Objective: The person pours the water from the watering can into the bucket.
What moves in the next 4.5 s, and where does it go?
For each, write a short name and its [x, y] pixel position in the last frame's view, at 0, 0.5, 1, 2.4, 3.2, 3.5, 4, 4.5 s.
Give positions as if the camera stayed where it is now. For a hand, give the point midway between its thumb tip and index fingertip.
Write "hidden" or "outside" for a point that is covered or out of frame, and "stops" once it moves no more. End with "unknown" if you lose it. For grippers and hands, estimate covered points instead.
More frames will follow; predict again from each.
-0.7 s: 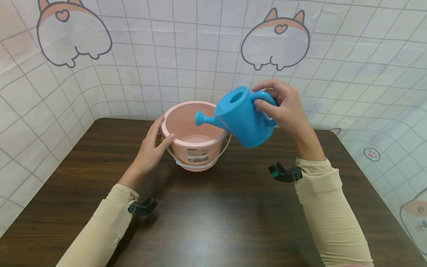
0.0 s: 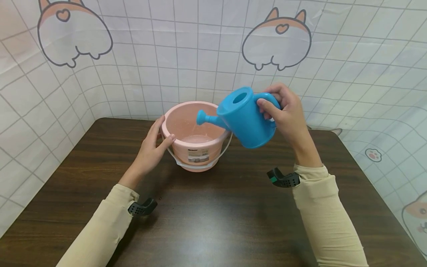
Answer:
blue plastic watering can: [246, 119] [248, 123] [247, 125] stops
right hand: [258, 101] [262, 103] [265, 107] stops

